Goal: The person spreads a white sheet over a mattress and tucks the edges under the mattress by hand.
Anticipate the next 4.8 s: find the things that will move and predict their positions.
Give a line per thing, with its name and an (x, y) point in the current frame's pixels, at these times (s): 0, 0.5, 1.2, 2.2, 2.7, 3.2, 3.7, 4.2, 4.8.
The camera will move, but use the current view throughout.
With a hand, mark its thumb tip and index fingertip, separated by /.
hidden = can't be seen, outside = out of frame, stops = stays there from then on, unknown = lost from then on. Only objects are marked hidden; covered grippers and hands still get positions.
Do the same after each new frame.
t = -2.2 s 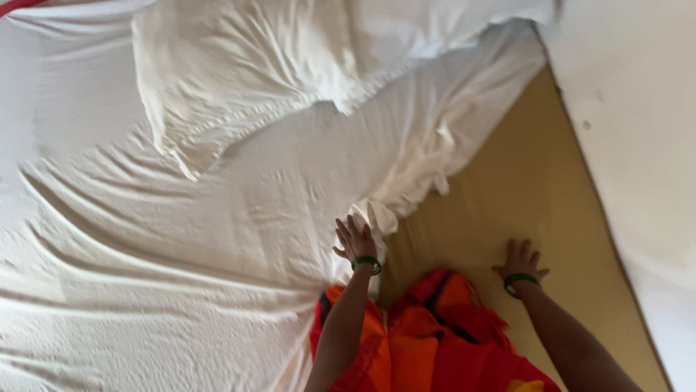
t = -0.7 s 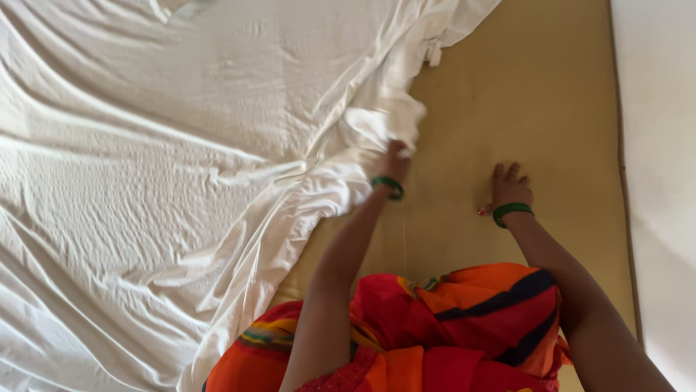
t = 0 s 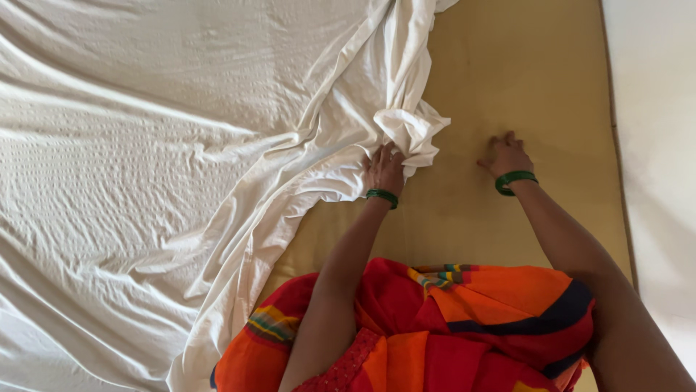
white bed sheet: (190, 152) (196, 172) (255, 155) (277, 148) (293, 151) (297, 152) (300, 150) (312, 150) (300, 148)
left hand: (402, 167)/(402, 157) (480, 234)/(482, 224) (442, 220)/(442, 205) (435, 208)/(435, 204) (436, 209)/(435, 204) (438, 213)/(438, 207) (459, 235)/(467, 231) (461, 239)/(466, 237) (456, 248)/(461, 246)
right hand: (477, 164)/(495, 138) (443, 149)/(451, 151) (570, 215)/(585, 214) (508, 166)/(519, 160) (657, 191)/(670, 192) (607, 197)/(625, 190) (588, 206)/(588, 187) (617, 211)/(637, 199) (555, 150)/(593, 131)

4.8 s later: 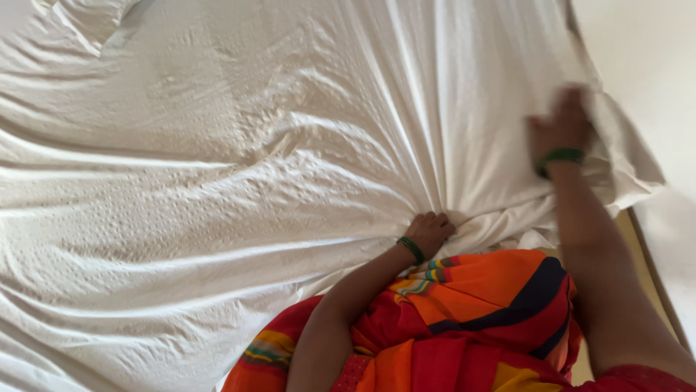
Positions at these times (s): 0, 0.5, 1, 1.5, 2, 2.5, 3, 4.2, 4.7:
white bed sheet: (272, 169) (283, 165) (275, 165) (277, 166) (287, 160) (286, 154) (304, 136) (333, 113) (337, 96)
left hand: (447, 237)/(452, 235) (444, 227)/(454, 223) (385, 201)/(373, 169) (388, 236)/(386, 205) (393, 252)/(407, 233) (408, 227)/(415, 215) (494, 229)/(527, 204) (512, 260)/(531, 236) (548, 163)/(575, 129)
right hand: (532, 115)/(569, 85) (497, 120)/(526, 89) (531, 122)/(567, 90) (551, 117)/(586, 91) (542, 143)/(574, 115) (589, 174)/(597, 165) (584, 222)/(591, 229) (632, 265)/(674, 269) (673, 279)/(674, 275)

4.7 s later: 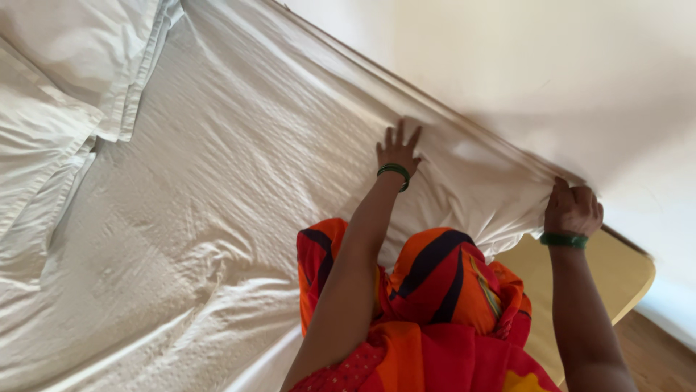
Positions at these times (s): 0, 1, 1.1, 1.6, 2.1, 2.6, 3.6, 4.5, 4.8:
white bed sheet: (234, 212) (233, 205) (233, 203) (233, 204) (225, 191) (220, 198) (224, 175) (242, 193) (240, 212)
left hand: (421, 160)/(419, 127) (413, 138)/(408, 116) (413, 138)/(407, 115) (412, 127)/(410, 99) (413, 125)/(410, 99) (414, 125)/(411, 99) (336, 59)/(328, 41) (359, 73)/(336, 54) (410, 157)/(394, 123)
right hand: (561, 188)/(559, 184) (448, 161)/(461, 139) (442, 164)/(452, 142) (434, 143)/(451, 117) (431, 140)/(445, 124) (428, 139)/(441, 119) (441, 147)/(452, 124) (434, 148)/(445, 125) (434, 143)/(446, 122)

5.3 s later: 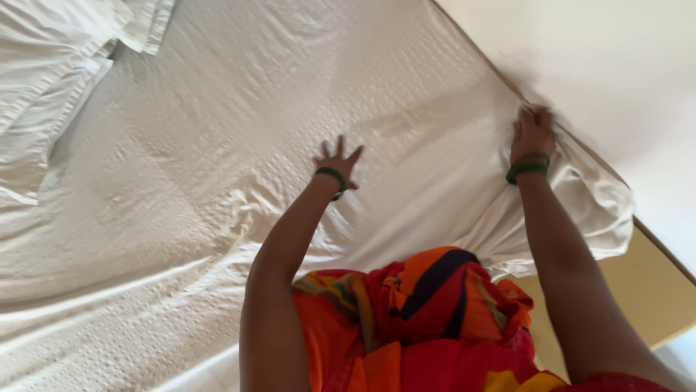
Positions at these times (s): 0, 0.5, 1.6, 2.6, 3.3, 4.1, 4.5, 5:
white bed sheet: (266, 174) (269, 167) (300, 138) (345, 195) (340, 208) (342, 210) (335, 202) (354, 198)
left hand: (357, 192)/(363, 149) (324, 208)/(336, 160) (324, 196)/(330, 149) (537, 346)/(545, 342) (500, 354)/(500, 348) (523, 381)/(530, 349) (520, 365)/(528, 355) (535, 368)/(523, 353)
right hand: (515, 124)/(521, 113) (526, 148)/(552, 141) (590, 257)/(609, 251) (688, 257)/(693, 260) (637, 289)/(633, 273) (593, 292)/(630, 279) (657, 293)/(685, 283) (596, 284)/(613, 267)

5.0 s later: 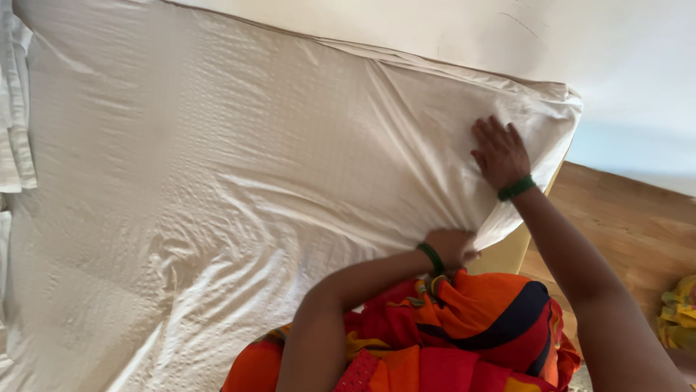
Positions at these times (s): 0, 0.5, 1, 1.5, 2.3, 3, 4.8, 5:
white bed sheet: (228, 201) (229, 189) (228, 169) (229, 174) (233, 180) (217, 232) (234, 315) (240, 340)
left hand: (475, 253)/(463, 246) (436, 105)/(427, 72) (445, 93)/(430, 76) (446, 90)/(432, 65) (401, 82)/(377, 58) (402, 112)/(384, 72) (284, 292)/(261, 274) (289, 361)/(258, 344)
right hand: (482, 148)/(484, 124) (504, 127)/(520, 93) (506, 95)/(510, 101) (498, 93)/(506, 101) (512, 92)/(514, 102) (515, 102)/(512, 94) (472, 178)/(486, 136) (453, 216)/(463, 172)

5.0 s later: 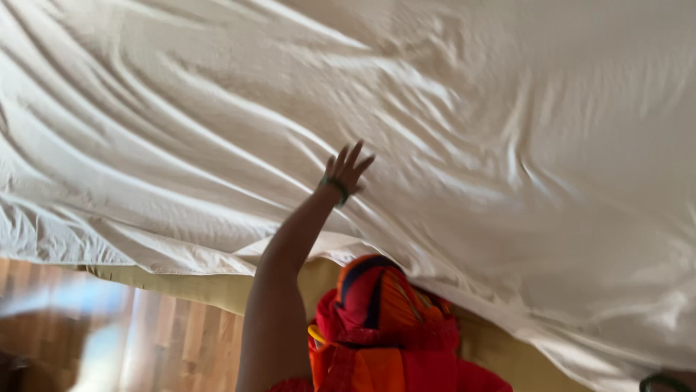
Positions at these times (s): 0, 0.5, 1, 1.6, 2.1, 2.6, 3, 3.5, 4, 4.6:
white bed sheet: (359, 131) (301, 140) (301, 148) (302, 156) (298, 169) (278, 177) (247, 168) (251, 188) (267, 195) (249, 171)
left hand: (363, 188)/(373, 154) (305, 258)/(293, 229) (290, 281)/(298, 234) (289, 283)/(299, 237) (290, 280)/(298, 235) (287, 279)/(299, 246) (277, 258)/(282, 248) (277, 278)/(274, 254) (273, 289)/(279, 288) (221, 344)/(229, 340)
right hand: (564, 327)/(623, 334) (466, 285)/(504, 262) (410, 296)/(423, 268) (408, 300)/(424, 268) (405, 303)/(427, 271) (401, 299)/(443, 312) (385, 324)/(391, 329) (367, 294)/(368, 274) (349, 366)/(343, 336) (345, 382)/(349, 379)

